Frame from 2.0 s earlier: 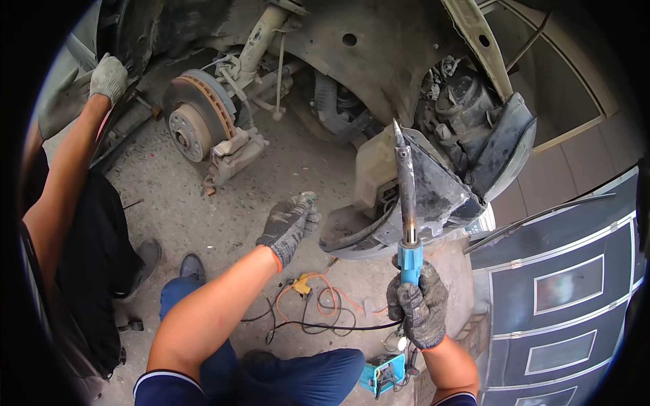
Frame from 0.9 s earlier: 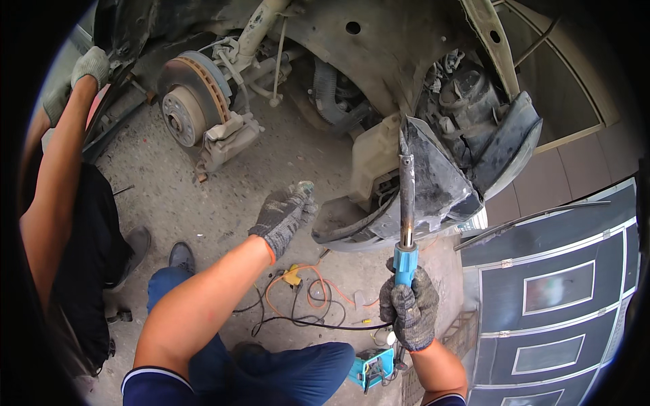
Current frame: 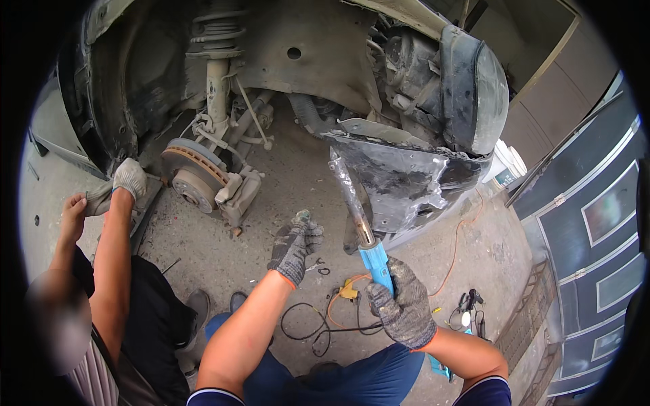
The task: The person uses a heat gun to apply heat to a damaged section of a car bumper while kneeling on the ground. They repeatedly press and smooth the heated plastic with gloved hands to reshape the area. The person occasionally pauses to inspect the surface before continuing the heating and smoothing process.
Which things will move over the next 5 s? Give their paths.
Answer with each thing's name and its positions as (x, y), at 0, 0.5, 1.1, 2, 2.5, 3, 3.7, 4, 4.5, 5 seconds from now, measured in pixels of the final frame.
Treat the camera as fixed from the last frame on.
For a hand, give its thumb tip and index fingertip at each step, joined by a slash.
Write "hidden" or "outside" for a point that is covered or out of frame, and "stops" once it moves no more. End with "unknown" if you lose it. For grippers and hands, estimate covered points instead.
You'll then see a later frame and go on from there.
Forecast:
blue-handled plastic welding iron: (364, 229) (355, 241) (353, 236) (356, 238) (361, 239) (359, 237) (361, 239) (362, 238) (359, 238) (361, 245)
right hand: (367, 288)/(375, 269) (364, 303)/(372, 269) (366, 298)/(372, 269) (371, 301)/(374, 272) (378, 300)/(378, 276) (374, 301)/(374, 277) (378, 302)/(378, 281) (380, 298)/(378, 280) (376, 300)/(377, 278) (378, 306)/(378, 282)

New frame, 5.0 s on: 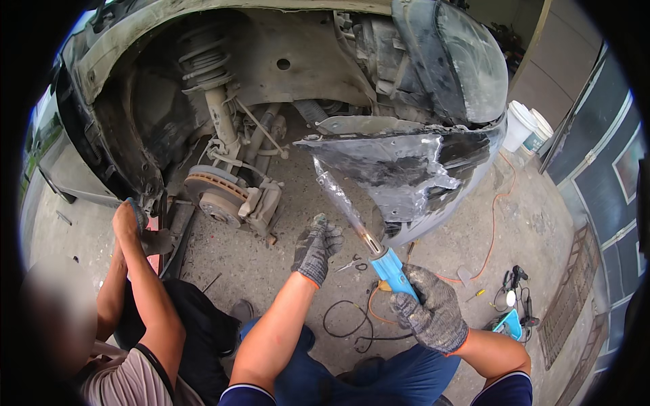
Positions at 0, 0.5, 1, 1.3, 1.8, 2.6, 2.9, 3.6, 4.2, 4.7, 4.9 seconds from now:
blue-handled plastic welding iron: (369, 239) (368, 242) (369, 240) (371, 241) (369, 241) (376, 239) (378, 238) (382, 238) stops
right hand: (389, 299)/(392, 274) (390, 302)/(391, 277) (391, 300)/(392, 275) (392, 299)/(393, 275) (392, 299)/(392, 273) (399, 296)/(398, 278) (401, 294)/(399, 279) (408, 291)/(402, 277) (402, 294)/(400, 283) (407, 290)/(402, 281) (402, 295)/(399, 284)

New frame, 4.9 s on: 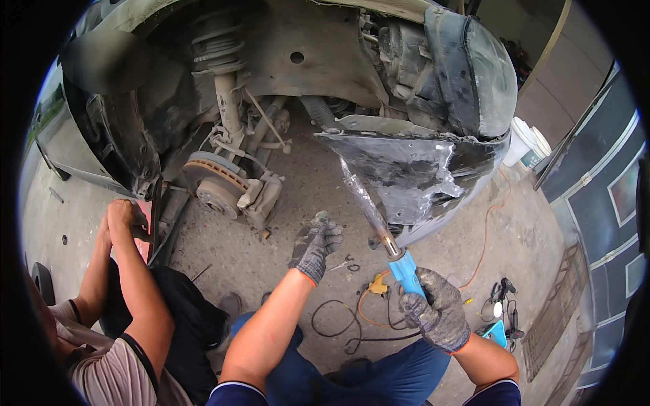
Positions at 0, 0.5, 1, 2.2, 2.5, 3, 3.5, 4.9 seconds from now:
blue-handled plastic welding iron: (388, 242) (391, 244) (391, 238) (510, 163) (486, 132) (510, 138) (470, 201) (461, 191)
left hand: (324, 214)/(330, 221) (326, 214)/(332, 222) (330, 215)/(337, 222) (379, 163)/(368, 155) (378, 152)/(366, 155) (359, 152)/(363, 154) (386, 182)/(375, 158) (387, 183)/(376, 162)
right hand: (404, 297)/(400, 286) (409, 298)/(402, 287) (409, 294)/(404, 279) (478, 220)/(483, 181) (461, 187)/(467, 142) (483, 198)/(485, 161) (471, 245)/(469, 222) (469, 224)/(474, 228)

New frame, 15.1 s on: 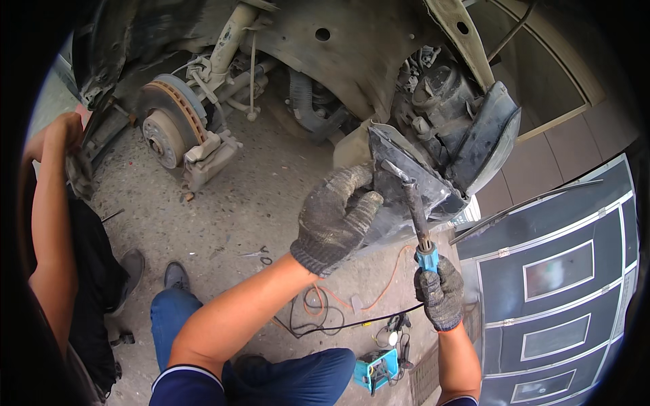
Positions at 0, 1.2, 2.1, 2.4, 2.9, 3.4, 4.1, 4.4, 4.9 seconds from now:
blue-handled plastic welding iron: (424, 236) (411, 328) (384, 345) (377, 344) (374, 344) stops
left hand: (374, 199)/(370, 177) (345, 152)/(341, 150) (351, 127)/(350, 96) (378, 166)/(377, 128) (381, 168)/(383, 131) (383, 176)/(418, 138) (325, 244)/(366, 206) (324, 241)/(371, 202) (337, 261)/(372, 229)
right hand: (422, 271)/(420, 264) (405, 351)/(393, 346) (376, 363)/(368, 358) (372, 361)/(363, 357) (368, 361)/(360, 357) (366, 362)/(357, 358) stops

